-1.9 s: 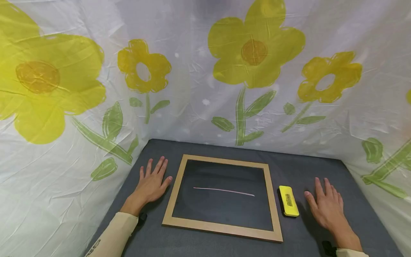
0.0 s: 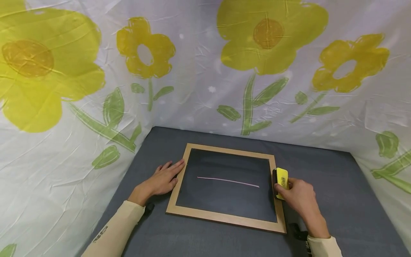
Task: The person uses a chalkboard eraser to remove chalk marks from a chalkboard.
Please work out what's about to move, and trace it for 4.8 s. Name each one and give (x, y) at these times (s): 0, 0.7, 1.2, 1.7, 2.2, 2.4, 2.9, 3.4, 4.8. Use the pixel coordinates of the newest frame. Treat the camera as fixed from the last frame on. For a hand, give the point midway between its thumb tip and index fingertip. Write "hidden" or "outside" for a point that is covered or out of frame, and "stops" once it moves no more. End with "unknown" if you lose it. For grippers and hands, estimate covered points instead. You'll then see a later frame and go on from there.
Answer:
yellow chalkboard eraser: (281, 184) (264, 184) (264, 184) (258, 183) (247, 181) (244, 180) (234, 179) (225, 177) (205, 174)
right hand: (276, 185) (259, 187) (259, 186) (253, 185) (242, 182) (238, 181) (228, 178) (218, 177) (198, 174)

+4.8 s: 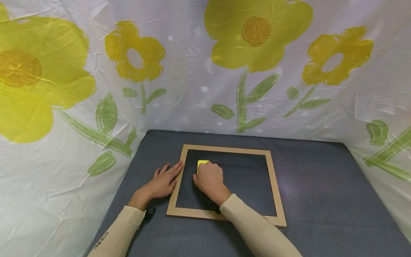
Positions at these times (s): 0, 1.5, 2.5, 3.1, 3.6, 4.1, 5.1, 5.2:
yellow chalkboard eraser: (203, 173) (196, 175) (208, 176) (219, 177) (231, 179) (243, 180) (265, 182) (265, 182)
right hand: (196, 174) (189, 174) (202, 177) (214, 179) (225, 180) (239, 181) (261, 183) (261, 183)

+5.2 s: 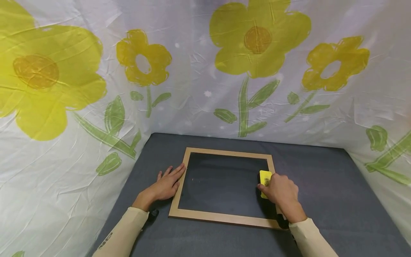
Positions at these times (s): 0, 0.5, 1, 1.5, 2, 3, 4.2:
yellow chalkboard eraser: (266, 184) (266, 184) (261, 183) (259, 183) (254, 183) (238, 180) (225, 179)
right hand: (262, 186) (260, 186) (256, 186) (252, 185) (248, 183) (232, 181) (218, 180)

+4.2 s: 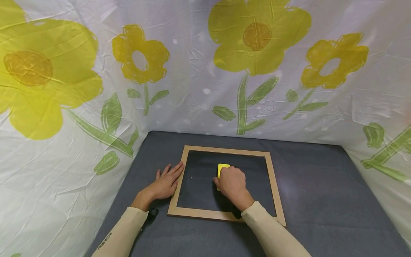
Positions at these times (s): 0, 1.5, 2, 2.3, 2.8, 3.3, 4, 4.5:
yellow chalkboard eraser: (223, 177) (208, 177) (204, 176) stops
right hand: (216, 178) (201, 178) (197, 177) (195, 177) (191, 177) (192, 176) stops

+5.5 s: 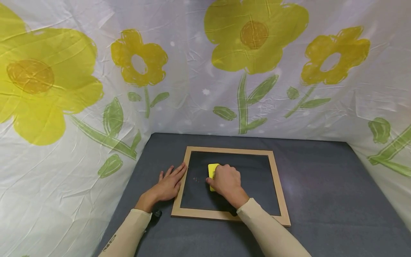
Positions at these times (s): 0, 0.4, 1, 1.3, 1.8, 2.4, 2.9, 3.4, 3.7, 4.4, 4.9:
yellow chalkboard eraser: (215, 177) (219, 177) (229, 178) (234, 178) (243, 178) (254, 179) (262, 180) (268, 180) (268, 181) (266, 180) (258, 180)
right hand: (209, 178) (214, 178) (224, 178) (229, 178) (239, 179) (251, 180) (258, 180) (264, 180) (265, 180) (261, 181) (253, 181)

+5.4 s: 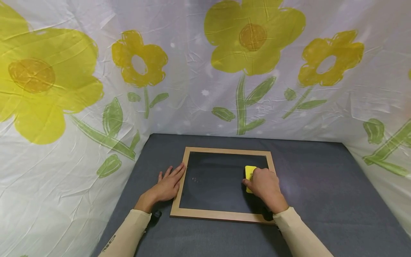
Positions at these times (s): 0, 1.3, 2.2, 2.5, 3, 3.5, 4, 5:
yellow chalkboard eraser: (251, 179) (238, 179) (227, 179) (223, 179) (218, 179) (212, 180) stops
right hand: (246, 181) (232, 179) (221, 179) (216, 180) (211, 180) (205, 180) stops

